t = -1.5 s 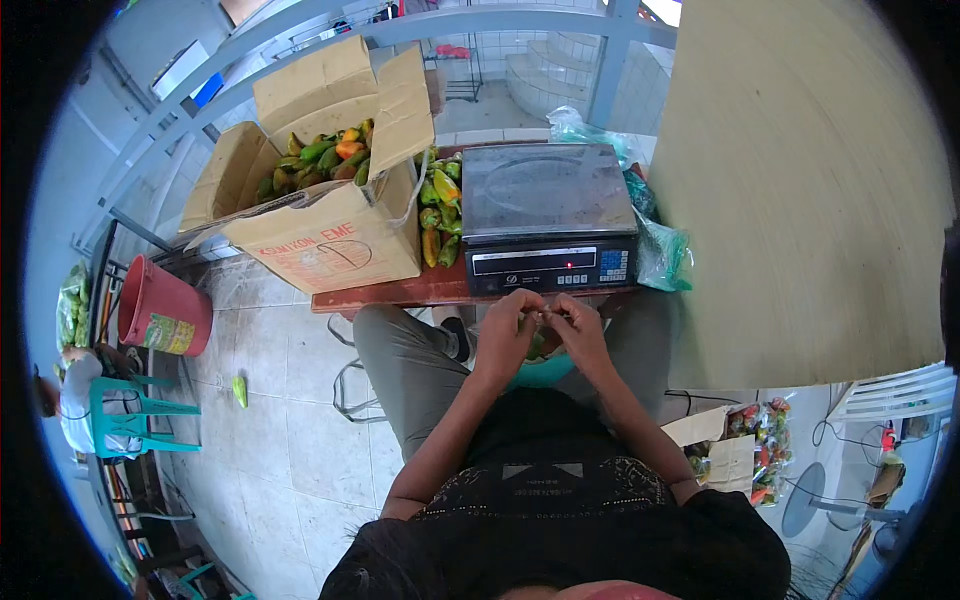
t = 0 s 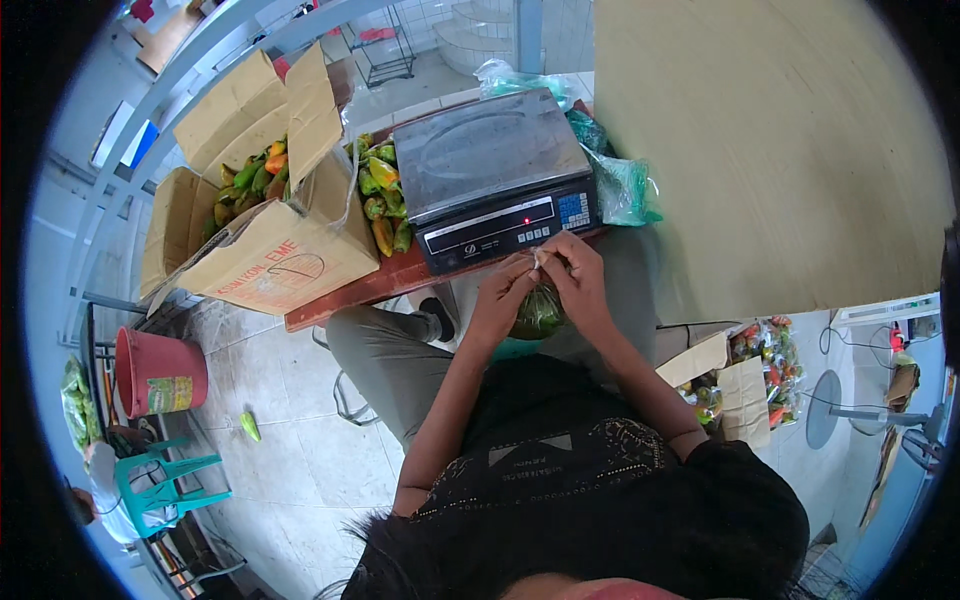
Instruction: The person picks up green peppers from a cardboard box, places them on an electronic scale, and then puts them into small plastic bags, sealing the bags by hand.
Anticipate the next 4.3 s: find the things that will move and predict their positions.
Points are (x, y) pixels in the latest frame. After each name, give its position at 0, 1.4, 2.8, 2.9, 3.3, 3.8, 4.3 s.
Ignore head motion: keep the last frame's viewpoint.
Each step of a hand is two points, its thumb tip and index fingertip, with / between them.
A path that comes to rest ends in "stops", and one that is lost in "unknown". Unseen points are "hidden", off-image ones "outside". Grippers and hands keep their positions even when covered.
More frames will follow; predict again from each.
filled plastic bag of peppers: (537, 309) (698, 398) hidden hidden hidden hidden hidden
left hand: (535, 272)/(541, 268) (472, 321)/(472, 315) (496, 328)/(496, 323) stops
right hand: (543, 255)/(549, 258) (708, 376)/(698, 365) (642, 203)/(639, 197) (637, 193)/(633, 192) (638, 189)/(639, 182) (637, 191)/(640, 194) (655, 134)/(658, 135)

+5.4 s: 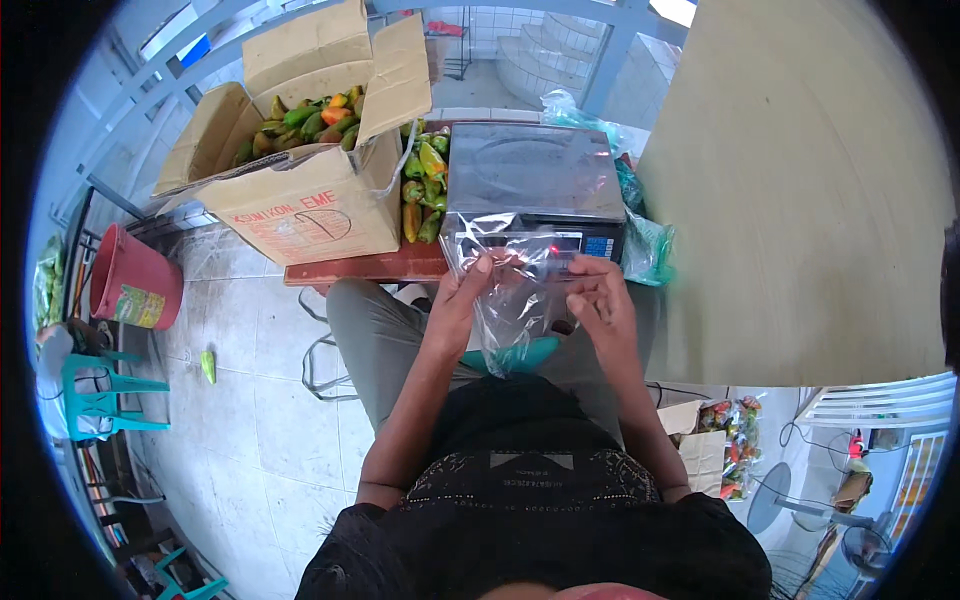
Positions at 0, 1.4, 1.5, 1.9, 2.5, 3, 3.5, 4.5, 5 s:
empty clear plastic bag: (510, 292) (497, 303) (492, 307) (498, 295) (523, 304) (500, 297) (508, 298) (509, 287) (514, 295)
left hand: (484, 257)/(511, 255) (494, 287)/(496, 284) (490, 288)/(493, 292) (497, 296)/(495, 304) (513, 307)/(506, 288) (470, 283)/(485, 281) (477, 303)/(487, 292) (473, 291)/(477, 282) (483, 296)/(475, 290)
right hand: (571, 300)/(579, 265) (513, 282)/(524, 293) (496, 298)/(511, 299) (515, 289)/(522, 291) (532, 275)/(536, 281) (531, 296)/(532, 283) (542, 293)/(542, 279) (548, 272)/(549, 254) (543, 289)/(545, 279)

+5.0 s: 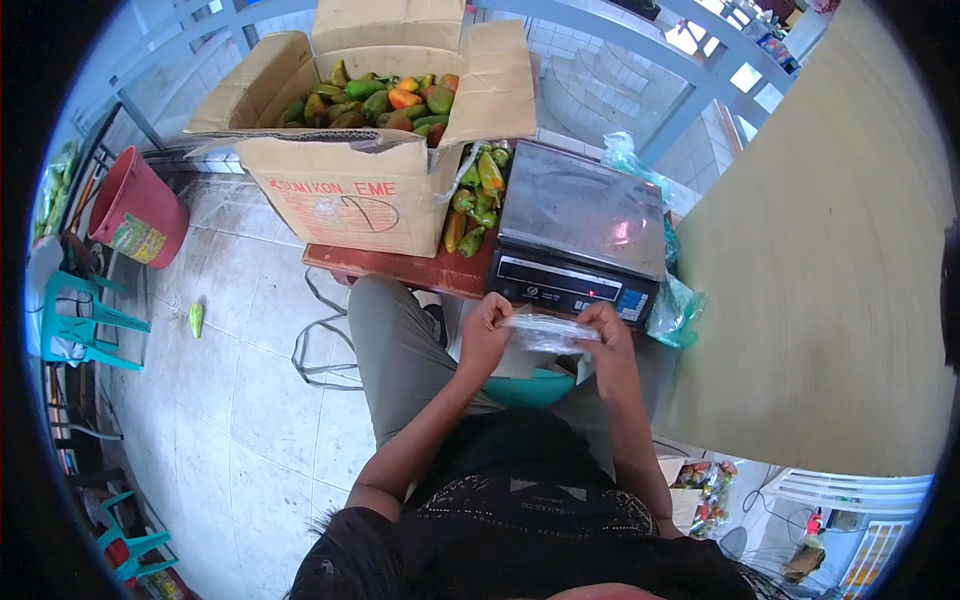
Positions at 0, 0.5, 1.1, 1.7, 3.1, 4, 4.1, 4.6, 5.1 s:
empty clear plastic bag: (547, 331) (530, 367) (545, 391) (551, 386) (545, 381) (529, 377) (532, 376) (544, 382) (553, 384)
plump yellow-orange pepper: hidden hidden hidden hidden outside (598, 210) stops
dark green pepper with a brown side: hidden hidden hidden hidden (520, 21) (625, 221) (624, 221) (622, 211) (622, 211)
left hand: (514, 325)/(509, 317) (510, 355)/(513, 347) (532, 378)/(531, 370) (533, 372)/(534, 366) (531, 365)/(532, 359) (521, 364)/(519, 359) (521, 365)/(521, 358) (528, 369)/(529, 361) (539, 367)/(540, 361)
right hand: (579, 333)/(584, 324) (594, 227)/(587, 219) (331, 131)/(318, 126) (351, 67)/(368, 71) outside (612, 197)/(612, 194) (613, 195)/(616, 195) (428, 132)/(391, 112) (394, 166)/(364, 150)

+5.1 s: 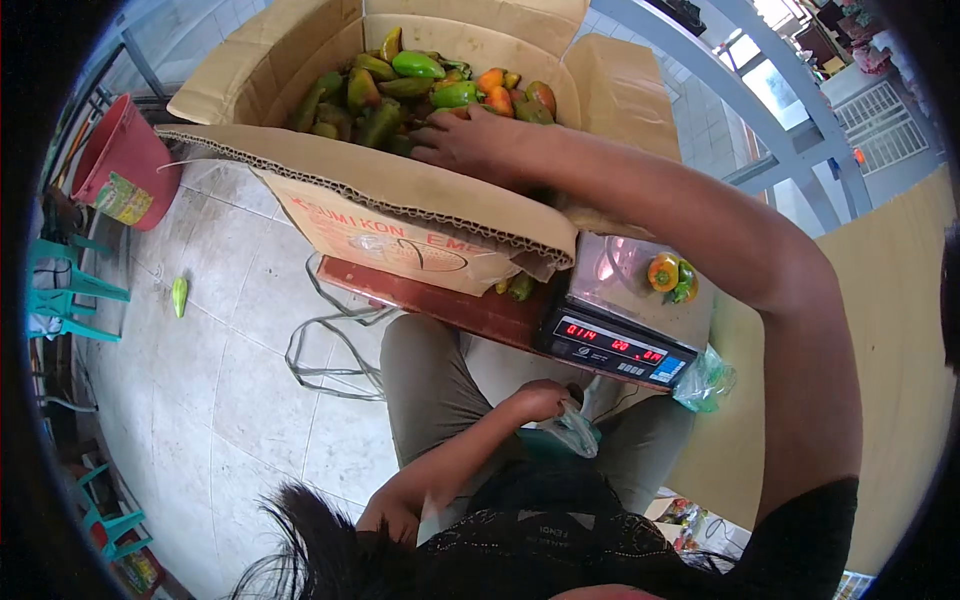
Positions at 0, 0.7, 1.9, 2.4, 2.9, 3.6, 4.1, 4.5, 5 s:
empty clear plastic bag: (573, 429) (572, 429) (552, 422) (533, 413) (537, 415) (557, 422) (551, 417) (533, 414) (533, 413)
long light green pepper: hidden (447, 52) (716, 121) (657, 209) (624, 249) stops
small orange and green pepper: hidden hidden hidden hidden hidden hidden hidden (737, 251) (661, 247)
left hand: (562, 411)/(562, 403) (560, 410)/(560, 401) (543, 403)/(543, 396) (523, 397)/(520, 394) (529, 400)/(527, 393) (546, 406)/(544, 395) (540, 401)/(540, 392) (526, 398)/(521, 396) (524, 394)/(524, 392)
right hand: (452, 182)/(415, 153) (435, 83)/(448, 58) (737, 61)/(740, 66) (647, 212)/(658, 194) (626, 267)/(627, 231) (473, 111)/(466, 104) (627, 55)/(643, 23) (721, 239)/(715, 243) (640, 235)/(657, 239)

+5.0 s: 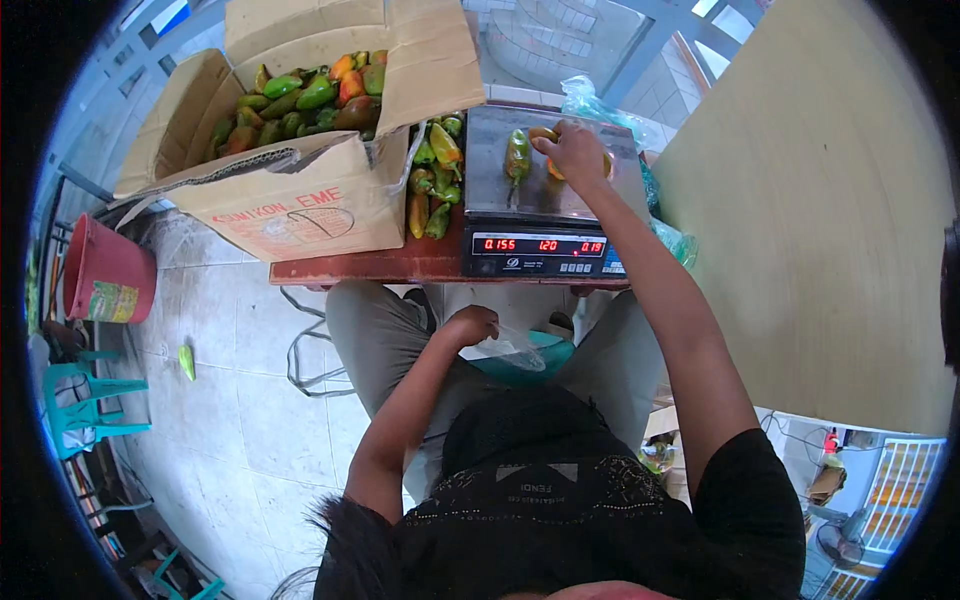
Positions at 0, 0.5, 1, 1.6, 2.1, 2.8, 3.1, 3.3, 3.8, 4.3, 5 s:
long light green pepper: (518, 156) (518, 156) (518, 156) (518, 156) (518, 156) (518, 156) (506, 148) (501, 125) (527, 48) (505, 148) (497, 163)
right hand: (534, 139)/(556, 136) (549, 135)/(559, 127) (601, 121)/(604, 120) (562, 179)/(555, 141) (566, 160)/(562, 127) (551, 134)/(543, 120) (514, 163)/(497, 150) (508, 133)/(502, 118) (552, 50)/(553, 33) (513, 158)/(505, 138) (592, 167)/(604, 150)

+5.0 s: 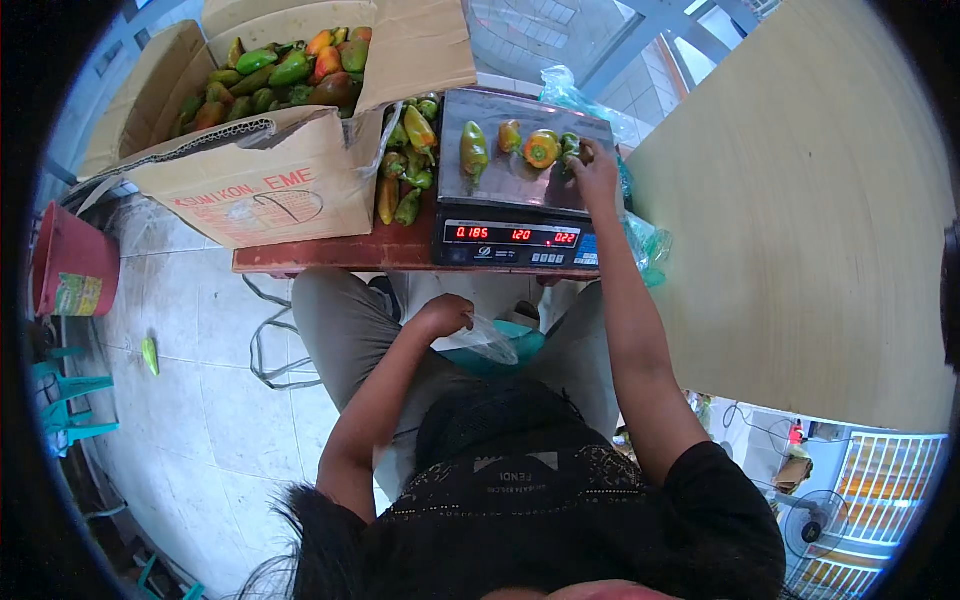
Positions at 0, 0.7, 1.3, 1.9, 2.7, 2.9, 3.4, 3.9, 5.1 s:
empty clear plastic bag: (483, 340) (487, 337) (491, 338) (487, 339) (493, 339) (495, 337) (502, 337) (514, 349) (518, 352)
plump yellow-orange pepper: (542, 147) (542, 147) (542, 147) (581, 108) (560, 122) (541, 147) (527, 150) stops
dark green pepper with a brown side: (573, 153) (601, 164) (569, 167) (569, 171) (569, 171) (569, 171) (569, 171) (569, 171) hidden
long light green pepper: (474, 150) (474, 150) (474, 150) (474, 150) (474, 150) (474, 150) (471, 148) (543, 25) hidden
left hand: (470, 328)/(468, 321) (470, 319)/(470, 316) (473, 325)/(472, 316) (472, 323)/(470, 319) (477, 322)/(474, 319) (478, 326)/(476, 316) (484, 326)/(481, 315) (496, 334)/(495, 326) (499, 340)/(498, 331)
right hand: (567, 159)/(580, 142) (612, 172)/(613, 162) (572, 175)/(587, 149) (571, 120)/(599, 99) (557, 135)/(577, 108) (550, 166)/(553, 131) (481, 174)/(478, 147) (561, 49)/(576, 25) (342, 61)/(319, 59)

